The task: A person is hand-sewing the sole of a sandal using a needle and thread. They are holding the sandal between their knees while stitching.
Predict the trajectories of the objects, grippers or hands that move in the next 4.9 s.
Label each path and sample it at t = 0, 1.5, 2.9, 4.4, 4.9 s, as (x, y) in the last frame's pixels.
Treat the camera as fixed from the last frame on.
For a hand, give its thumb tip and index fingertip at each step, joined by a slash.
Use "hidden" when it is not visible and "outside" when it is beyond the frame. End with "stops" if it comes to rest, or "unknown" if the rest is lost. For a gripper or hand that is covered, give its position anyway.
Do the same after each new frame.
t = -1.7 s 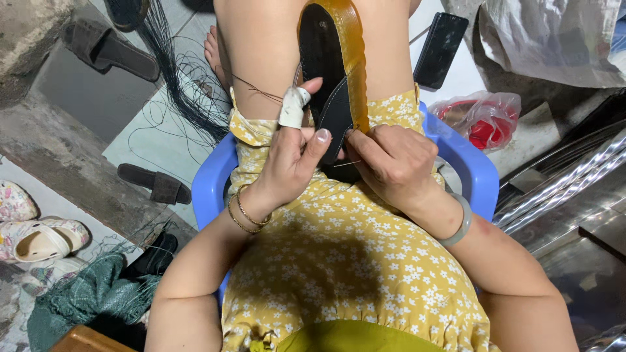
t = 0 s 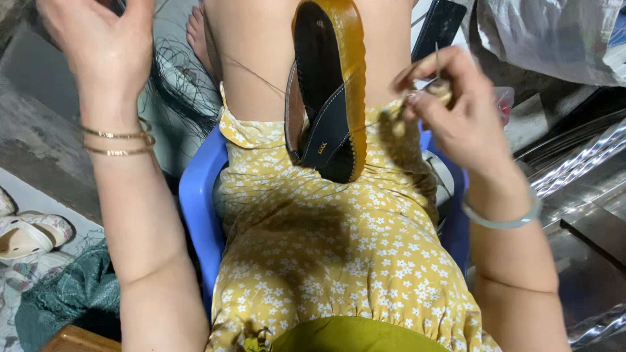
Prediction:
black sandal with amber sole: (329, 90) (334, 89) (338, 77) (325, 84) (326, 83)
wooden-handled stitching awl: (426, 98) (406, 132) (394, 109) (419, 146) (419, 146)
black stitching thread: (256, 75) (252, 96) (275, 67) (259, 98) hidden
right hand: (416, 97)/(420, 93) (405, 153)/(373, 127) (389, 131)/(384, 123) (342, 198)/(327, 169) (331, 186)/(322, 169)

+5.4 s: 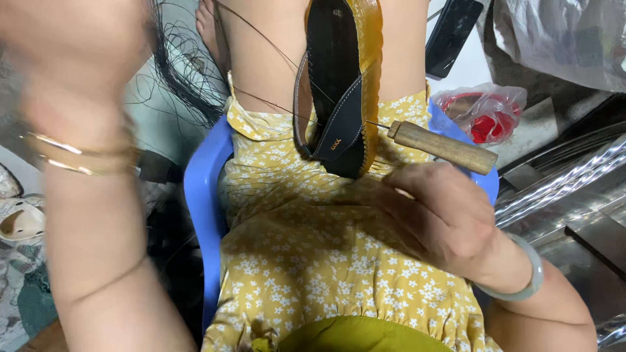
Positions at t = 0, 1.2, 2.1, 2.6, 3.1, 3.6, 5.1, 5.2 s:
black sandal with amber sole: (340, 83) (353, 86) (346, 83) (343, 88) (348, 81) (347, 85) stops
wooden-handled stitching awl: (436, 146) (495, 145) (461, 146) (442, 147) hidden hidden (411, 109) (426, 128)
black stitching thread: hidden (404, 128) (391, 133) (383, 133) (328, 91) (385, 131) (280, 62) (383, 114)
right hand: (378, 215)/(370, 187) (519, 157)/(449, 127) (467, 210)/(443, 149) (398, 144)/(408, 143) (366, 154)/(358, 143) (615, 14)/(619, 6) (378, 91)/(391, 122) (411, 93)/(429, 110)

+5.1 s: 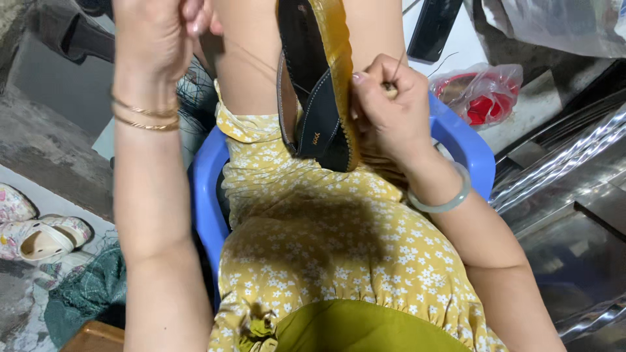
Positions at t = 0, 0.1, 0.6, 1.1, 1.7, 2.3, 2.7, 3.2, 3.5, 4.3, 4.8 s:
black sandal with amber sole: (319, 78) (319, 78) (325, 68) (337, 68) (340, 66) (330, 67) (332, 70) (327, 64) (320, 71) (335, 73) (326, 75)
wooden-handled stitching awl: (389, 92) (408, 109) (400, 107) (417, 108) (438, 108) (620, 16) (421, 120) hidden hidden hidden (424, 118)
black stitching thread: (254, 59) (365, 100) (233, 95) (256, 91) (236, 93) (291, 99) (252, 99) (258, 99) (219, 100) (385, 102) (380, 95)
left hand: outside/(183, 9) (150, 7)/(154, 32) (328, 108)/(318, 99) (77, 78)/(72, 99) (329, 121)/(319, 116) (243, 117)/(229, 101) (334, 133)/(329, 91) (348, 136)/(342, 96) (310, 104)/(297, 113) (315, 113)/(314, 113) (285, 98)/(283, 93)
right hand: (356, 77)/(373, 108) (391, 76)/(411, 91) (357, 112)/(361, 100) (582, 3)/(575, 2) (396, 112)/(402, 112) (593, 28)/outside (422, 137)/(392, 114) (396, 135)/(363, 102) (385, 127)/(374, 115) (467, 125)/(431, 87) (400, 112)/(407, 104)

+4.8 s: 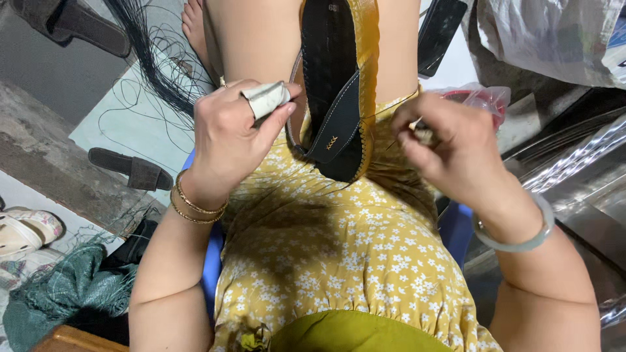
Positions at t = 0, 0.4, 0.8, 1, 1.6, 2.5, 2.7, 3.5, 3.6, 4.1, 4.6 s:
black sandal with amber sole: (336, 86) (336, 86) (336, 86) (336, 86) (341, 86) (347, 78) (344, 80) (339, 89) stops
wooden-handled stitching awl: (423, 134) (524, 141) (497, 150) (545, 109) (410, 130) (401, 111) (396, 113) hidden hidden hidden hidden
black stitching thread: (383, 110) (397, 116) (277, 65) (268, 65) (251, 96) (271, 103) (266, 101) (272, 90) (299, 107) (351, 115) (396, 122)
left hand: (291, 105)/(289, 99) (211, 34)/(235, 33) unknown
right hand: (400, 127)/(408, 120) (553, 122)/(538, 131) (503, 123)/(509, 143) (542, 91)/(543, 84) (416, 154)/(390, 121) (404, 139)/(391, 124) (392, 140)/(387, 132) (410, 137)/(384, 107) (404, 137)/(380, 107) (401, 136)/(378, 107) (463, 170)/(458, 145)

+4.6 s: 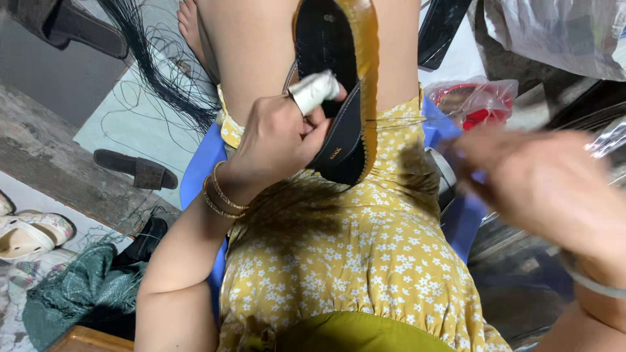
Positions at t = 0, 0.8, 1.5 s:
black stitching thread: (396, 119) (286, 81) (266, 89)
left hand: (319, 122)/(338, 105) (172, 21)/(171, 30) (163, 31)/(157, 34)
right hand: (466, 167)/(461, 141) (543, 52)/(542, 74) (531, 66)/(551, 39)

